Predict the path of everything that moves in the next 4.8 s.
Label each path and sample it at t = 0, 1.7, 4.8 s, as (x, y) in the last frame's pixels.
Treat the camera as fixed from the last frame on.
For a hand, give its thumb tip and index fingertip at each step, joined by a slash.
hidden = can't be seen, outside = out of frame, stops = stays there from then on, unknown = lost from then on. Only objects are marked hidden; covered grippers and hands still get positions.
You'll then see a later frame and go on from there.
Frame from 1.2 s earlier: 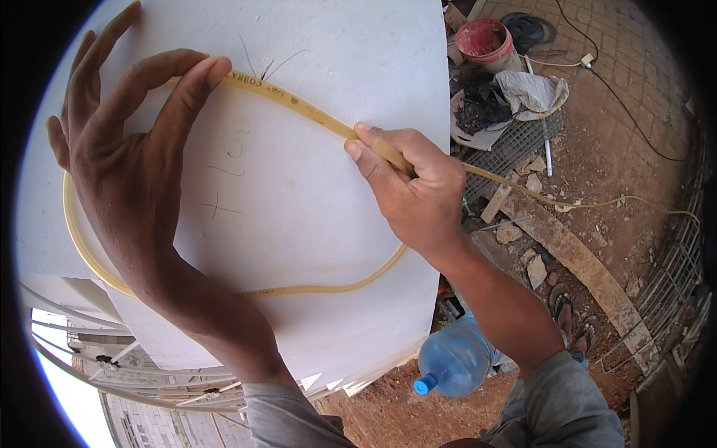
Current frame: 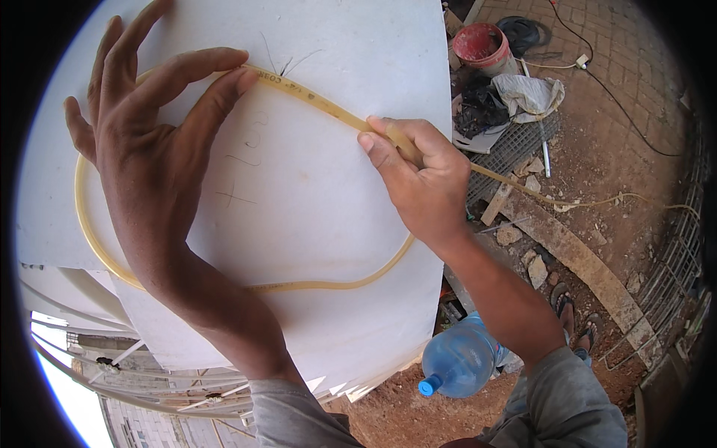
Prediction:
yellow translucent hose: (311, 97) (310, 93) (369, 312)
left hand: (235, 92)/(216, 64) (255, 54)/(252, 65) unknown
right hand: (361, 143)/(371, 128) (456, 325)/(459, 336) (375, 368)/(406, 367)

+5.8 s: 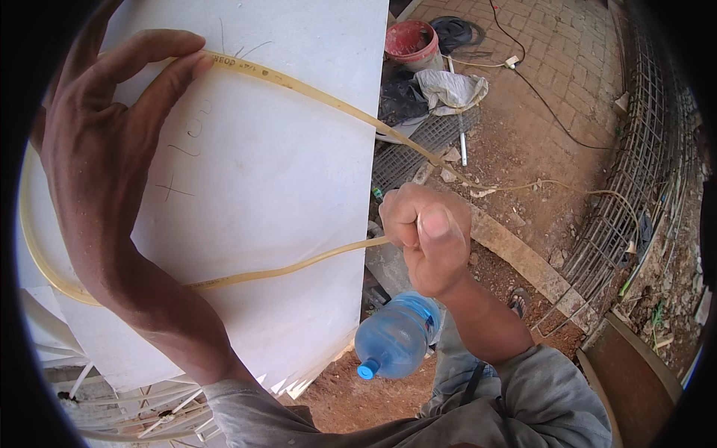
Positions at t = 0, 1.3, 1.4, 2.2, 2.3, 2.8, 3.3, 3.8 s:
yellow translucent hose: (266, 74) (261, 71) (261, 72) (271, 72) (272, 63) (281, 79) (273, 64) (265, 71)
left hand: (197, 62)/(181, 29) (175, 62)/(180, 42) (175, 62)/(180, 44) unknown
right hand: (431, 207)/(409, 248) (322, 156)/(353, 154) (319, 141)/(342, 124) (330, 94)/(333, 103) (489, 131)/(376, 118) (579, 157)/(461, 155) (345, 103)/(354, 84) (309, 126)/(316, 117)

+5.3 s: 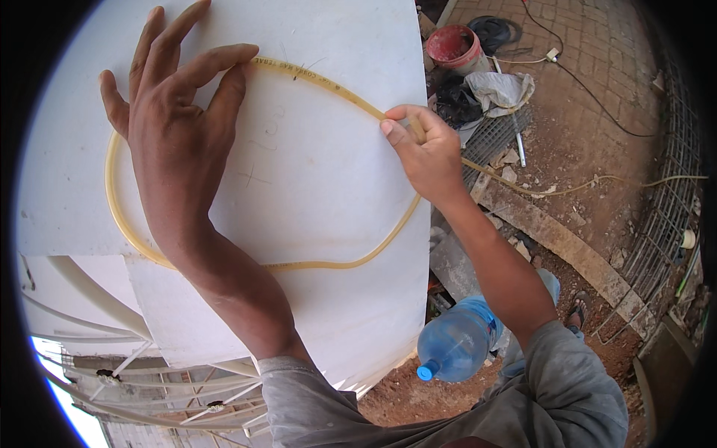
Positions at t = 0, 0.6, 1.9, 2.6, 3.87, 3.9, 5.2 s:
left hand: (244, 70)/(240, 54) (247, 71)/(243, 55) (259, 72)/(259, 57) (261, 73)/(259, 57) (261, 84)/(254, 67) (261, 84)/(254, 67) (263, 77)/(259, 60)
right hand: (381, 123)/(386, 118) (388, 126)/(390, 118) (378, 115)/(377, 106) stops

